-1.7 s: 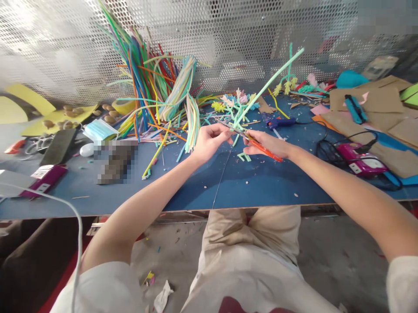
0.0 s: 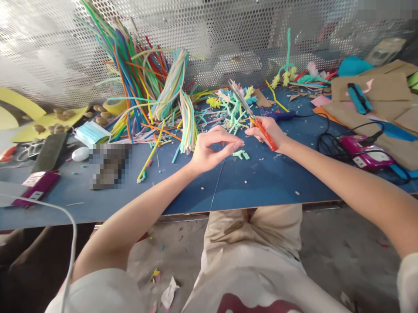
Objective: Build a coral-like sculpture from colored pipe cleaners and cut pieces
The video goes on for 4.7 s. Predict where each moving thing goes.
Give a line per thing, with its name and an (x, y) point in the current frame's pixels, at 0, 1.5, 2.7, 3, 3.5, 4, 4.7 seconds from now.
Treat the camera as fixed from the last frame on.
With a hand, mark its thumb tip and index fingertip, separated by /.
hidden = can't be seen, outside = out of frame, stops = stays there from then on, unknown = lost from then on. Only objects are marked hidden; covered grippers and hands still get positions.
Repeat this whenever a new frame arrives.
orange and yellow scissors: (255, 119) hidden (259, 116) (265, 110) (259, 119) (255, 123) (250, 127)
long mint green pipe cleaner: hidden hidden (268, 90) (270, 97) (267, 95) (265, 96) (257, 102)
short mint pipe cleaner piece: hidden hidden hidden (239, 152) (237, 148) (233, 144) (232, 143)
left hand: (242, 145)/(243, 146) (232, 131)/(228, 123) (239, 148)/(238, 148) (237, 153)/(237, 153) (236, 144)/(235, 144) (239, 143)/(237, 151) (241, 147)/(234, 148)

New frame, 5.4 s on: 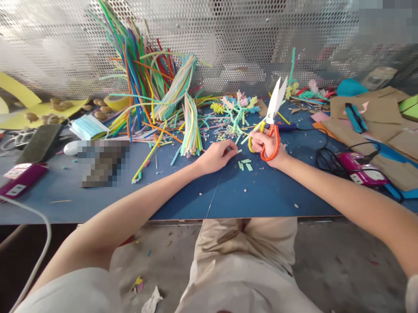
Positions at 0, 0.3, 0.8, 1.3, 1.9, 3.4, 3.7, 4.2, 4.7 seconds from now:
orange and yellow scissors: (269, 124) (263, 128) (259, 130) (258, 133) (260, 133) (263, 141) (262, 150) (259, 153) (262, 136)
long mint green pipe cleaner: (260, 126) (258, 122) (264, 110) (262, 111) (265, 111) (223, 93) (252, 92) (252, 96) hidden
left hand: (236, 151)/(236, 154) (237, 146)/(239, 145) (242, 155)/(242, 154) (240, 154)/(240, 162) (244, 155)/(243, 160) (231, 135)/(231, 139) (236, 140)/(236, 144) (237, 142)/(236, 147) (243, 159)/(242, 156)
right hand: (250, 132)/(260, 142) (245, 141)/(253, 146) (242, 145)/(248, 148) (241, 146)/(248, 149) (242, 145)/(247, 148) (252, 152)/(265, 151) (249, 159)/(257, 157) (245, 163)/(256, 157) (256, 141)/(267, 141)

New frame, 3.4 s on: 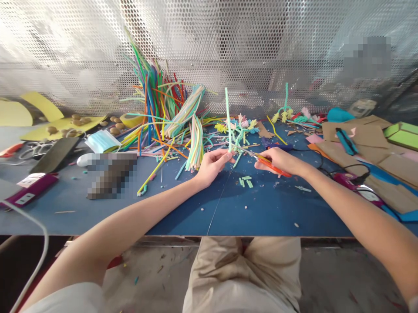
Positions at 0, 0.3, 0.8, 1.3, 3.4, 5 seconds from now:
orange and yellow scissors: (263, 160) (262, 168) (260, 171) (262, 155) stops
long mint green pipe cleaner: (229, 119) (252, 119) (253, 122) hidden hidden hidden
left hand: (234, 154)/(234, 157) (239, 159)/(238, 162) (240, 160)/(239, 164) (244, 176)/(244, 173) (240, 174)/(242, 175) (241, 173)/(242, 175)
right hand: (253, 169)/(265, 169) (250, 176)/(258, 174) (246, 179)/(257, 175) (257, 159)/(267, 159) unknown

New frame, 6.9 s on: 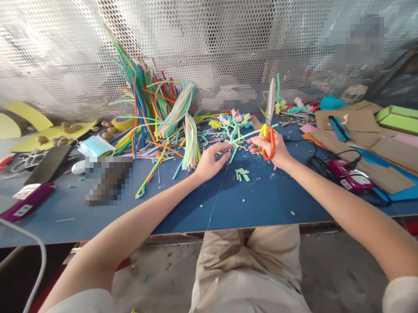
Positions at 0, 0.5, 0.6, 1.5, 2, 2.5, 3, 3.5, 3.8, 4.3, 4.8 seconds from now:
orange and yellow scissors: (268, 126) (258, 136) (258, 139) (265, 135) (261, 140) (260, 143) (253, 143) (250, 152) (251, 159) stops
long mint green pipe cleaner: (253, 133) (252, 138) (249, 138) (251, 135) (250, 134) (249, 133) (221, 115) (222, 114) (238, 111) (242, 118) (237, 120)
left hand: (230, 154)/(234, 147) (237, 163)/(243, 162) (239, 165)/(244, 166) (239, 163)/(237, 160) (241, 160)/(239, 158) (243, 163)/(240, 156) (228, 147)/(223, 143) (225, 146)/(223, 145) (228, 150)/(225, 150) (231, 153)/(226, 153) (231, 154)/(228, 153)
right hand: (252, 140)/(258, 144) (244, 149)/(254, 149) (243, 150)/(254, 149) (245, 145)/(254, 147) (243, 148)/(252, 150) (241, 151)/(250, 152) (243, 153)/(248, 150) (240, 160)/(255, 156) (238, 167)/(251, 164) (239, 169)/(253, 164) (244, 165)/(252, 162)

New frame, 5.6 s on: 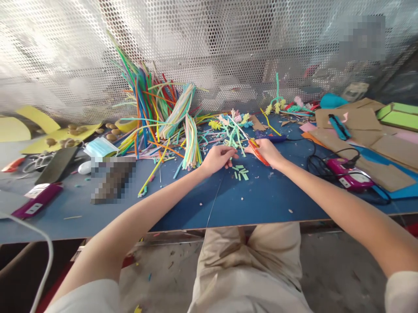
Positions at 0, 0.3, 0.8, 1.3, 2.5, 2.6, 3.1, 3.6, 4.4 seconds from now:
orange and yellow scissors: (252, 145) (253, 144) (254, 136) (262, 133) (261, 133) (261, 133) (258, 136) (254, 145) (252, 154)
long mint green pipe cleaner: (240, 142) (241, 139) (244, 135) (252, 133) (246, 138) (246, 138) (243, 135) (215, 118) (234, 124)
left hand: (236, 152)/(238, 154) (248, 151)/(244, 156) (247, 153)/(243, 157) (242, 164)/(240, 165) (241, 160)/(239, 159) (242, 163)/(240, 160) (241, 162)/(239, 162) (228, 144)/(227, 147) (228, 147)/(233, 151)
right hand: (243, 150)/(254, 153) (243, 151)/(250, 153) (244, 148)/(250, 146) (249, 141)/(257, 140) (243, 145)/(252, 144) (243, 145)/(251, 144) (246, 146)/(252, 145) (247, 155)/(257, 150) (242, 165)/(256, 159)

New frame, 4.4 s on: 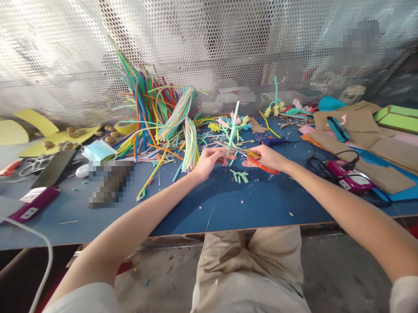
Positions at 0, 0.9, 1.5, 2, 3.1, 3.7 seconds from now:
orange and yellow scissors: (251, 156) (250, 157) (249, 157) (249, 157) (247, 161) (262, 136)
long mint green pipe cleaner: (233, 127) (230, 124) (233, 123) (232, 123) (242, 124) hidden
left hand: (228, 150)/(233, 154) (228, 151)/(233, 153) (228, 150)/(232, 151) (227, 148)/(232, 152) (228, 150)/(231, 154) (236, 160)/(236, 158)
right hand: (242, 168)/(256, 162) (240, 167)/(253, 162) (239, 166)/(251, 162) (240, 166)/(252, 162) (235, 171)/(243, 165) (248, 144)/(259, 148)

